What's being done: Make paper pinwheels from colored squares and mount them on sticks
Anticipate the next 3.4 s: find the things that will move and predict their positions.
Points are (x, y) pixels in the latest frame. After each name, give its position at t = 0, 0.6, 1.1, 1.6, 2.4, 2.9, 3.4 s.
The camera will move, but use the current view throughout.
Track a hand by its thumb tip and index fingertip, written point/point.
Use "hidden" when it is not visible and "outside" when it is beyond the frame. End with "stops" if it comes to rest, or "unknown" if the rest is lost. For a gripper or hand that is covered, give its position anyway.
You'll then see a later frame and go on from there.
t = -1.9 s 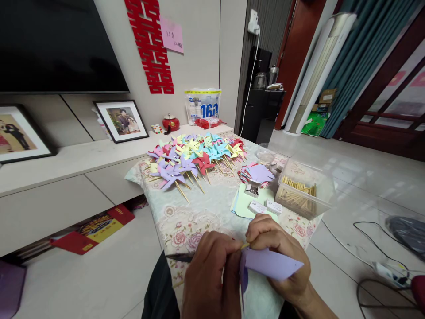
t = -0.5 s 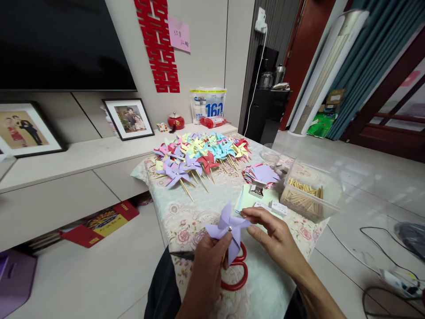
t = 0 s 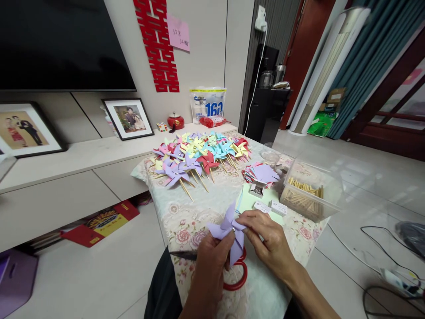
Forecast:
purple paper pinwheel on a stick: (232, 229) (232, 230) (232, 227) (219, 219) (223, 216) (219, 218) (226, 212)
left hand: (237, 231)/(233, 242) (243, 237)/(240, 241) (239, 230)/(236, 231) (224, 221)/(228, 229) (221, 231)/(214, 222) (218, 229)/(216, 234) (210, 229)/(205, 219)
right hand: (247, 226)/(236, 222) (234, 228)/(241, 233) (246, 229)/(246, 214) (223, 282)/(231, 294) (226, 274)/(234, 291) (223, 279)/(234, 294) (228, 268)/(234, 282)

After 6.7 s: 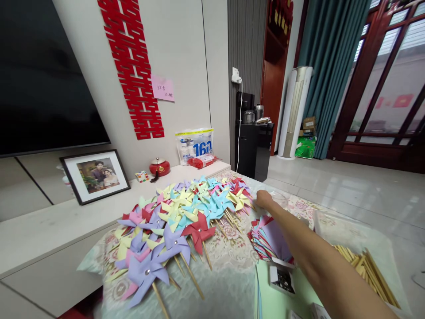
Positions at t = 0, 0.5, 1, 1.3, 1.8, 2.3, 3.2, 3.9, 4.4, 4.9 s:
purple paper square: (275, 239) (275, 239) (275, 239) (275, 239) (278, 237) (277, 236) (277, 236) (276, 234) (275, 231) (276, 223)
right hand: (253, 202)/(255, 197) (217, 251)/(208, 249) outside (303, 245)/(300, 245) (289, 253)/(284, 242) (287, 252)/(282, 241) (291, 255)/(286, 244) (289, 252)/(284, 243) (286, 243)/(282, 234) (286, 223)/(284, 225)

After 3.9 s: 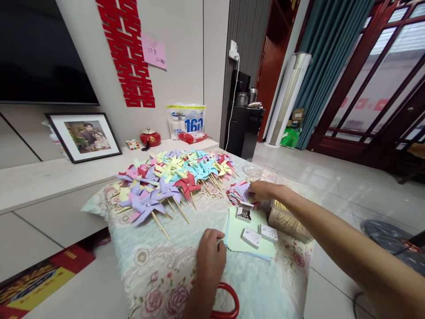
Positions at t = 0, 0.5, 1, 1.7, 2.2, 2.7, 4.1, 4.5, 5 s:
red-handled scissors: (224, 297) (224, 297) (224, 297) (169, 299) (165, 293) stops
purple paper square: (246, 191) (245, 188) (247, 181) (239, 257) (229, 310) (231, 314) (232, 303) (233, 301) (231, 306)
left hand: (216, 243)/(223, 239) (216, 243)/(224, 239) (216, 241)/(224, 237) outside/(218, 276) outside/(216, 307) outside outside outside outside
right hand: (253, 201)/(251, 197) (251, 196)/(250, 191) (254, 181)/(252, 184) (259, 255)/(242, 250) outside outside/(241, 305) outside outside/(253, 310) outside/(246, 288)

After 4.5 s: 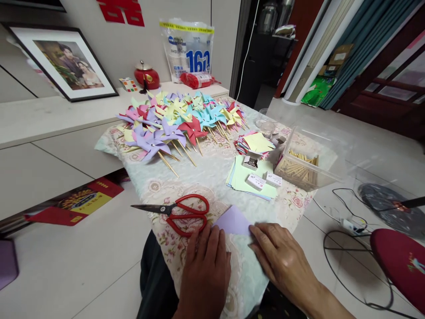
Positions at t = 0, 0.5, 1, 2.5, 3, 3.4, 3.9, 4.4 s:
purple paper square: (233, 222) (231, 225) (232, 226) (228, 231) (226, 227) (227, 226) (229, 232) (229, 232)
left hand: (226, 250)/(225, 233) (223, 255)/(231, 239) (235, 241)/(233, 235) (221, 240)/(219, 222) (228, 250)/(232, 240) (233, 262)/(232, 242) (226, 266)/(227, 245) (216, 263)/(223, 244)
right hand: (254, 244)/(249, 229) (249, 238)/(245, 216) (249, 246)/(249, 217) (239, 231)/(237, 236) (237, 230)/(234, 228) (239, 257)/(227, 241) (249, 253)/(240, 245) (237, 233)/(233, 222)

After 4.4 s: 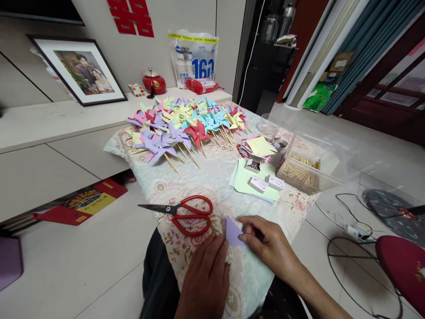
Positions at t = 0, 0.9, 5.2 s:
purple paper square: (233, 232) (233, 227) (208, 232)
left hand: (221, 262)/(227, 244) (233, 233)/(229, 235) (199, 228)/(200, 229)
right hand: (240, 234)/(236, 222) (234, 230)/(237, 233) unknown

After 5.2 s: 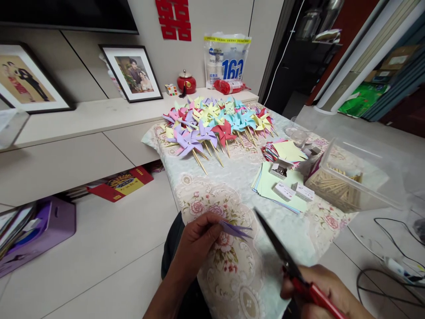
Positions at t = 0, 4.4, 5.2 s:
purple paper square: (232, 229) (218, 221) (224, 225)
left hand: (224, 224)/(223, 225) (215, 217)/(213, 213) (220, 221)/(217, 217)

